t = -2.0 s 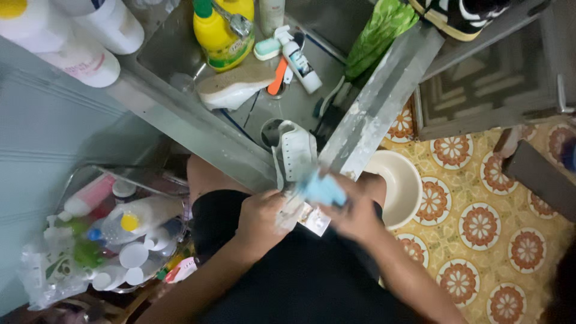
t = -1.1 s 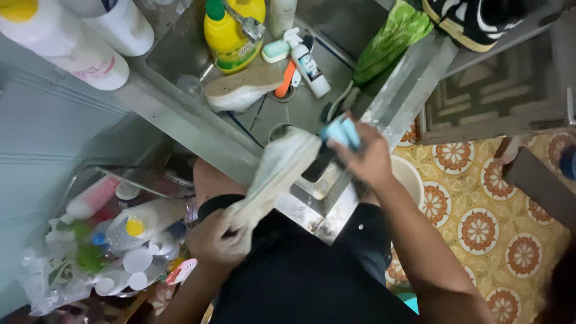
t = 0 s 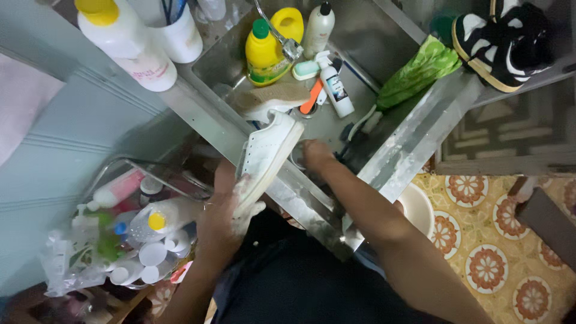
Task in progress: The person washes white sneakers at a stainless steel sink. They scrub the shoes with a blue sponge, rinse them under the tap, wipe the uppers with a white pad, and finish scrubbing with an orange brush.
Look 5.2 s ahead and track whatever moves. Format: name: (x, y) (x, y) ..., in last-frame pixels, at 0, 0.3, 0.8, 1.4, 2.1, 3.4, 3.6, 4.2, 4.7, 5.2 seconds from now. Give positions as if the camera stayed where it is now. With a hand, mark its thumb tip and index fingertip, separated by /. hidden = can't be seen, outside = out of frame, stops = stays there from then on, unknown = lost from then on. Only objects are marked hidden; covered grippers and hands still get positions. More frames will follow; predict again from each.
white sneaker: (267, 160) (297, 175) (358, 193) (354, 191) (361, 182) (370, 189) (365, 193) (369, 192) (350, 201) (343, 195)
blue scrub brush: (344, 157) (369, 160) (379, 195) (399, 184) (354, 215) (368, 228) (386, 212) (357, 234) (388, 190) (377, 197)
left hand: (249, 209)/(244, 185) (278, 216)/(276, 197) (332, 227)/(340, 204) (323, 225)/(334, 202) (332, 226)/(331, 200) (352, 238)/(357, 200) (351, 237)/(358, 199) (351, 240)/(355, 204) (331, 229)/(343, 202) (321, 222)/(323, 207)
right hand: (297, 159)/(299, 145) (370, 161)/(377, 145) (378, 209)/(391, 183) (377, 197)/(392, 180) (355, 222)/(367, 202) (363, 238)/(380, 216) (366, 231)/(383, 210) (361, 237)/(369, 215) (374, 206)/(383, 191) (376, 207)/(384, 187)

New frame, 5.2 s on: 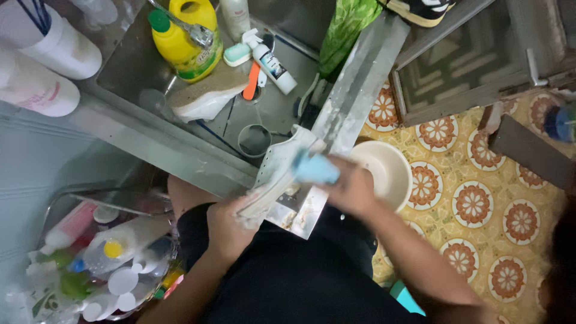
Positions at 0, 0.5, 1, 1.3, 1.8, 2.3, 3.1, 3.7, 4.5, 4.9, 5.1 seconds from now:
white sneaker: (279, 175) (283, 174) (280, 172) (280, 173) (281, 172) (285, 163) (325, 174) (261, 174) (324, 166) (313, 160) (298, 158)
blue scrub brush: (315, 168) (335, 146) (309, 172) (314, 169) (331, 146) (348, 140) (383, 166) (330, 194) (380, 151) (382, 172) (352, 176)
left hand: (263, 208)/(260, 192) (261, 210)/(260, 193) (262, 211)/(262, 190) (262, 214)/(264, 191) (264, 209)/(261, 193) (260, 209)/(252, 172) (334, 191)/(344, 138) (337, 192)/(341, 143) (336, 189)/(352, 147) (328, 177)/(341, 155) (320, 180)/(331, 152)
right hand: (315, 178)/(320, 156) (318, 168)/(322, 147) (318, 176)/(325, 150) (318, 176)/(325, 149) (314, 167)/(324, 144) (343, 134)/(348, 120) (391, 170)/(393, 143) (328, 198)/(353, 159) (371, 152)/(383, 129) (374, 183)/(392, 152) (336, 195)/(358, 162)

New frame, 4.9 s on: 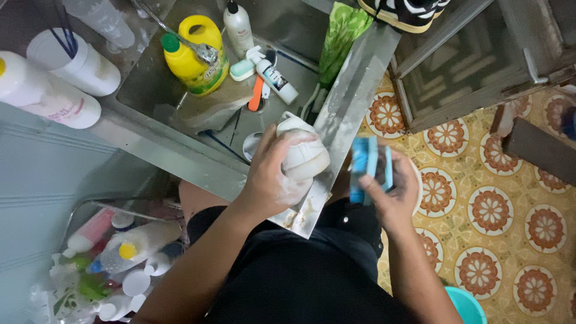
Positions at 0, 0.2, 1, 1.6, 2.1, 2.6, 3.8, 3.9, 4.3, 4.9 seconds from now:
white sneaker: (297, 155) (287, 156) (266, 152) (268, 167) (262, 165) (255, 166) (251, 170) (246, 173) (238, 192) (222, 189)
blue scrub brush: (369, 168) (339, 173) (320, 183) (330, 185) (292, 185) (277, 189) (282, 180) (272, 190) (265, 200) (258, 187)
left hand: (313, 171)/(319, 148) (309, 177)/(315, 148) (300, 181)/(304, 156) (277, 194)/(259, 173) (271, 201)/(246, 169) (263, 195)/(244, 171) (264, 209)/(235, 175) (258, 216)/(231, 181) (242, 231)/(230, 202) (224, 225)/(203, 194)
right hand: (361, 179)/(377, 149) (325, 190)/(344, 159) (310, 189)/(322, 167) (322, 188)/(332, 167) (282, 206)/(287, 178) (270, 206)/(273, 183) (272, 201)/(276, 177) (267, 210)/(266, 183) (270, 205)/(265, 172) (258, 191)/(258, 163)

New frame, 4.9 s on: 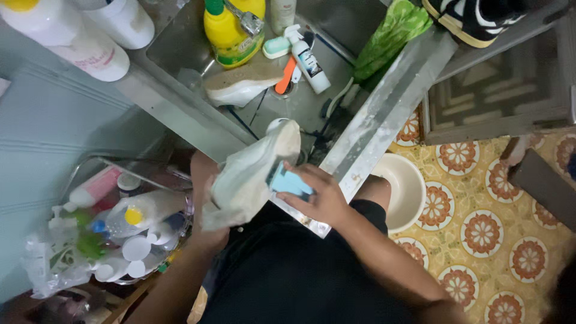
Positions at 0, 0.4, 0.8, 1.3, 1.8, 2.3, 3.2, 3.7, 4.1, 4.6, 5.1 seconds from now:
white sneaker: (250, 176) (249, 173) (253, 173) (254, 137) (321, 81) (308, 98) (289, 79) (282, 63) (311, 20) (329, 15) (334, 48)
white sneaker: (241, 85) (241, 85) (241, 85) (241, 85) (241, 85) (241, 85) (241, 85) (241, 85) (243, 78) (262, 82) (295, 33)
blue scrub brush: (289, 181) (277, 155) (288, 128) (313, 77) (311, 31) stops
left hand: (248, 215)/(229, 178) (241, 213)/(221, 184) (232, 217)/(217, 189) (237, 184)/(230, 171) (275, 38)/(243, 2) outside (272, 43)/(275, 34) (251, 38)/(250, 43) (236, 85)/(224, 73) (260, 104)/(253, 83) (292, 41)/(290, 45)
right hand: (290, 186)/(295, 157) (278, 169)/(282, 147) (280, 148)/(289, 133) (312, 91)/(320, 80) (331, 61)/(333, 53) (312, 66)/(309, 68) (288, 56)/(285, 50) (282, 60)/(290, 65) (311, 31)/(315, 29) (324, 29)/(336, 29) (346, 47)/(344, 43)

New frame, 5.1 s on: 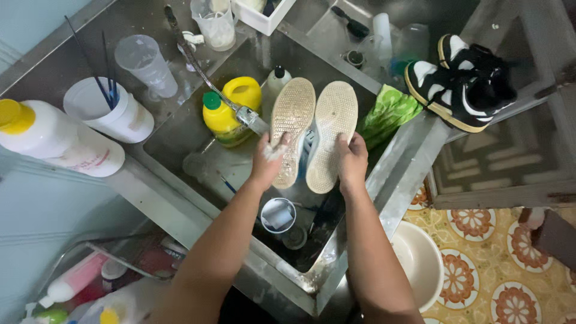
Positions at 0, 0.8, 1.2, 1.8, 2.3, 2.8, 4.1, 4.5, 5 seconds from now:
white sneaker: (330, 135) (344, 117) (350, 117) (342, 118) (343, 119) (351, 118) (247, 173) stops
white sneaker: (290, 131) (297, 111) (294, 112) (292, 119) (293, 121) (291, 125) (354, 146) (361, 146) (369, 141)
left hand: (288, 133)/(287, 134) (270, 121)/(290, 112) (283, 128)/(283, 111) (286, 134)/(288, 113) (285, 133)/(290, 113) (287, 131)/(291, 115) (237, 54)/(230, 44) (224, 65)/(211, 45) (303, 157)/(300, 133)
right hand: (342, 135)/(340, 130) (355, 126)/(353, 115) (375, 122)/(359, 111) (367, 121)/(348, 113) (368, 120)/(350, 113) (375, 121)/(361, 114) (358, 141)/(336, 125) (360, 138)/(337, 122) (354, 131)/(331, 127)

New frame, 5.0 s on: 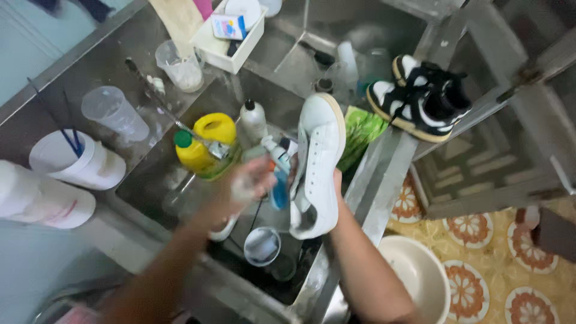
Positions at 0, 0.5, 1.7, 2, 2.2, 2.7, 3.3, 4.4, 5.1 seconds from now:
white sneaker: (317, 165) (221, 194) (215, 280) (211, 282) (214, 284) (211, 294) (216, 285) (211, 278) (201, 281)
white spray bottle: (278, 153) (278, 153) (278, 153) (278, 153) (278, 153) (274, 155) (311, 212) outside outside
left hand: (272, 185)/(269, 162) (198, 242)/(196, 211) outside (229, 323)/(235, 299) (232, 306)/(242, 284) (230, 278)/(237, 258) (234, 308)/(232, 273) outside/(223, 317) (199, 319)/(199, 270)
right hand: (319, 154)/(297, 152) (285, 176)/(286, 161) (222, 304)/(218, 296) outside (225, 308)/(231, 313) (253, 157)/(272, 136) (304, 184)/(318, 168) outside/(264, 313) outside

